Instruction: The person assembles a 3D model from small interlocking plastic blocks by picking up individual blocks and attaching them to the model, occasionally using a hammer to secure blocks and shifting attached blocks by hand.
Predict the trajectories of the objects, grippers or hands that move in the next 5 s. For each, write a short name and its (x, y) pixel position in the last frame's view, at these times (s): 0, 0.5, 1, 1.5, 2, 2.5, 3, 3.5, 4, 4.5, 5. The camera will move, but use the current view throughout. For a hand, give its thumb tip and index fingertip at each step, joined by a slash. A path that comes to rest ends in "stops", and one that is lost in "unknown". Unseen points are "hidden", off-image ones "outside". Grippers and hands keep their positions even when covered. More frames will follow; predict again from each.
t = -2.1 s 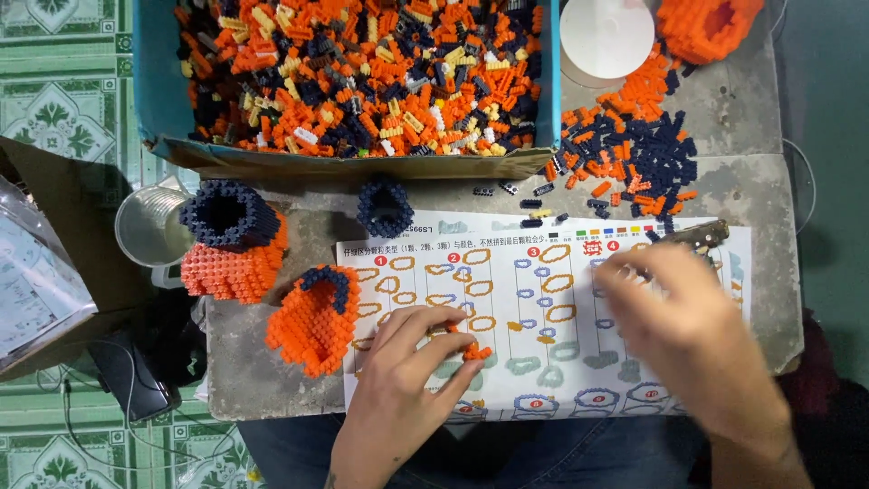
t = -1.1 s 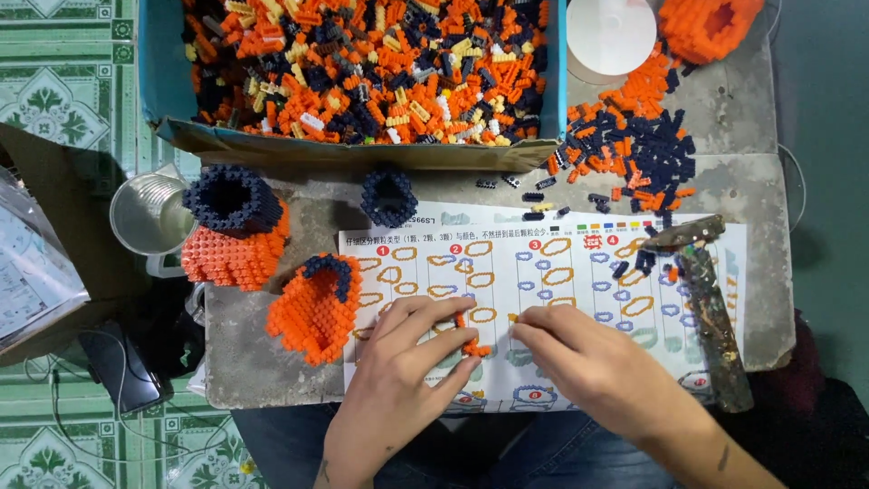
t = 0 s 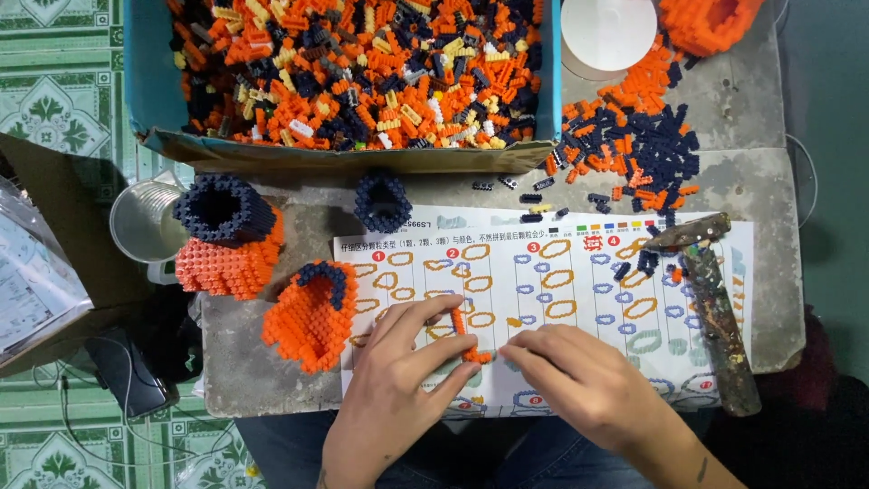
right hand: (521, 374)/(506, 350) (504, 370)/(488, 348) (498, 372)/(485, 355) (501, 379)/(479, 353) (511, 380)/(485, 351) (512, 382)/(491, 347) (515, 379)/(492, 347) (511, 370)/(503, 348) (643, 242)/(636, 216) (624, 219)/(615, 197) (640, 225)/(640, 201)

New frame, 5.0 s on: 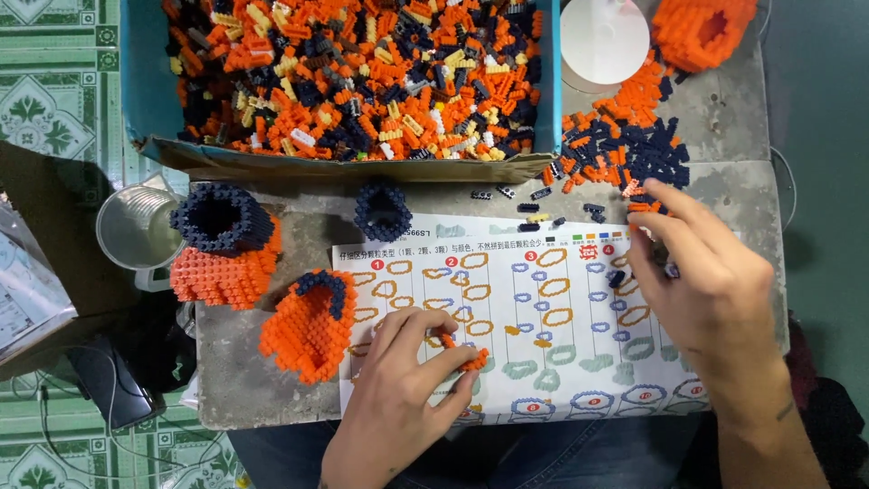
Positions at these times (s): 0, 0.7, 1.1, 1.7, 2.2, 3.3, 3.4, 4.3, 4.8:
small curved orange block assembly: (467, 356) (465, 347) (465, 346) (463, 343) (462, 344) (474, 345) (473, 342) (483, 344) (480, 356)
left hand: (470, 380)/(472, 357) (467, 376)/(471, 357) (466, 376)/(468, 359) (464, 377)/(470, 357) (465, 377)/(470, 358) (469, 368)/(469, 351) (469, 365)/(470, 349) (479, 361)/(479, 356) (475, 360)/(473, 324)
right hand: (638, 239)/(639, 215) (517, 363)/(512, 345) (513, 368)/(493, 343) (500, 361)/(486, 346) (499, 361)/(488, 346) (493, 360)/(485, 343) (494, 357)/(487, 341) (494, 354)/(497, 344) (504, 357)/(506, 341)

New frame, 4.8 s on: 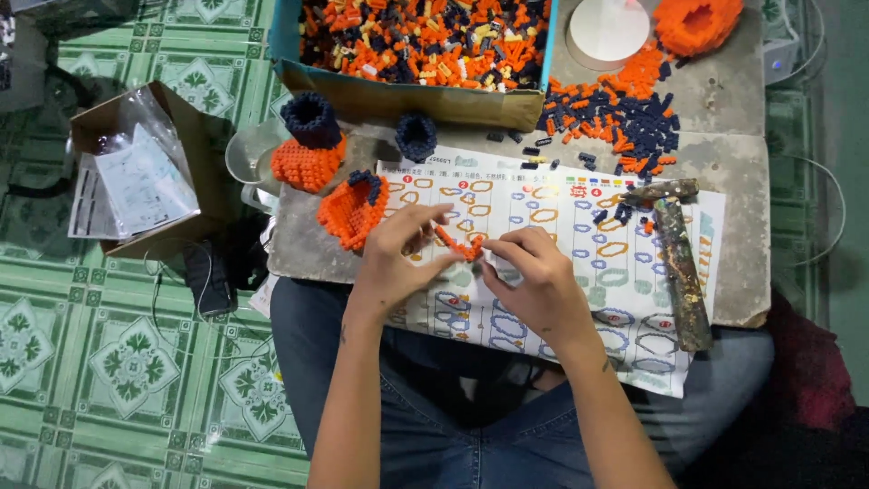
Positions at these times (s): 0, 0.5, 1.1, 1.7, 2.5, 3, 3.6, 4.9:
small curved orange block assembly: (462, 249) (459, 243) (466, 232) (467, 242) (470, 236) (473, 235) (440, 224) (445, 226)
left hand: (458, 253)/(457, 210) (420, 226)/(446, 217) (440, 233)/(445, 210) (445, 247)/(446, 231) (445, 246)/(450, 223) (451, 254)/(455, 238) (432, 249)/(426, 230) (451, 258)/(447, 234)
right hand: (483, 261)/(484, 242) (477, 262)/(475, 237) (482, 256)/(481, 234) (490, 265)/(482, 235) (494, 251)/(486, 230) (493, 252)/(486, 230) (569, 141)/(556, 124) (461, 247)/(459, 234)

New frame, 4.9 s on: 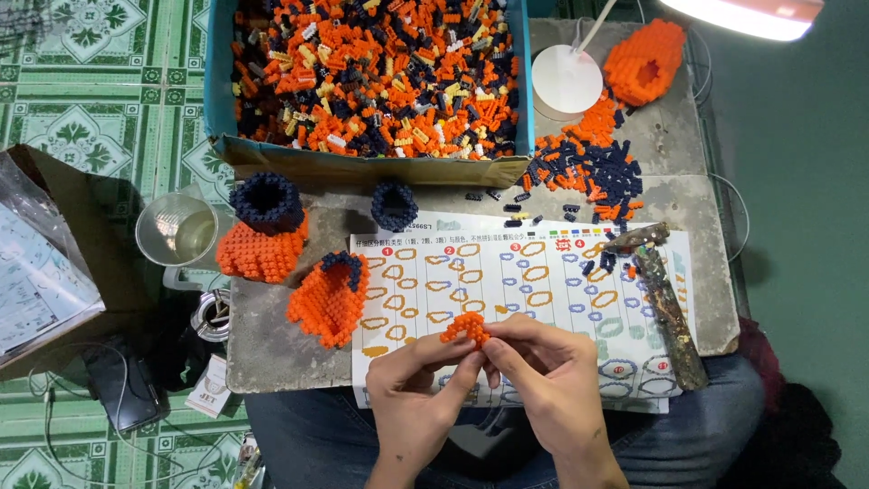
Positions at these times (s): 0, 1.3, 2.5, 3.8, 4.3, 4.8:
small curved orange block assembly: (466, 327) (448, 302) (459, 313) (462, 312) (476, 319) (478, 312)
left hand: (481, 365)/(473, 340) (457, 348)/(454, 319) (469, 351)/(465, 326) (470, 349)/(465, 320) (459, 353)/(464, 330) (458, 340)/(457, 325)
right hand: (488, 350)/(482, 333) (563, 191)/(561, 175) (486, 346)/(481, 327) (482, 339)/(481, 321) (499, 346)/(514, 298) (545, 360)/(540, 324)

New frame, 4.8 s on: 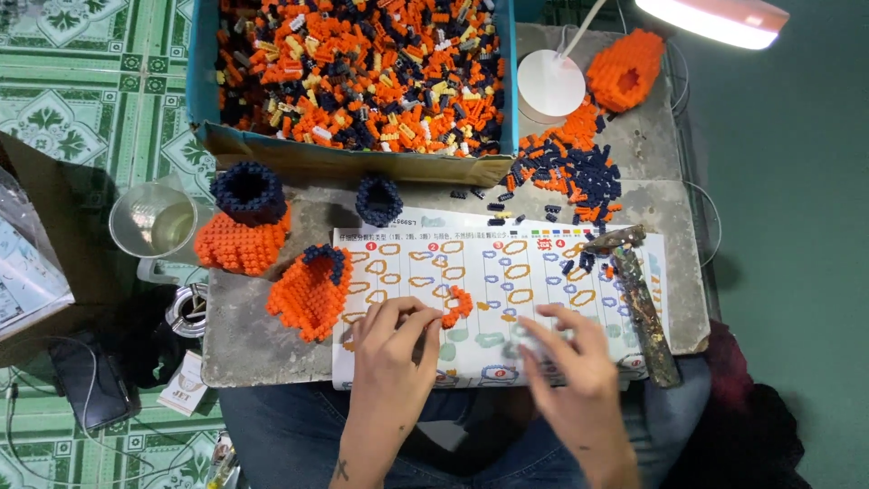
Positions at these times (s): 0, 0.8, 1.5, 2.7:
small curved orange block assembly: (458, 307) (461, 327) (460, 312) (455, 317)
left hand: (437, 334)/(437, 319) (437, 321)/(431, 306) (439, 327)/(431, 306) (435, 325)/(429, 300)
right hand: (522, 353)/(518, 319) (470, 373)/(464, 336) (476, 338)/(474, 310) (472, 341)/(469, 317)

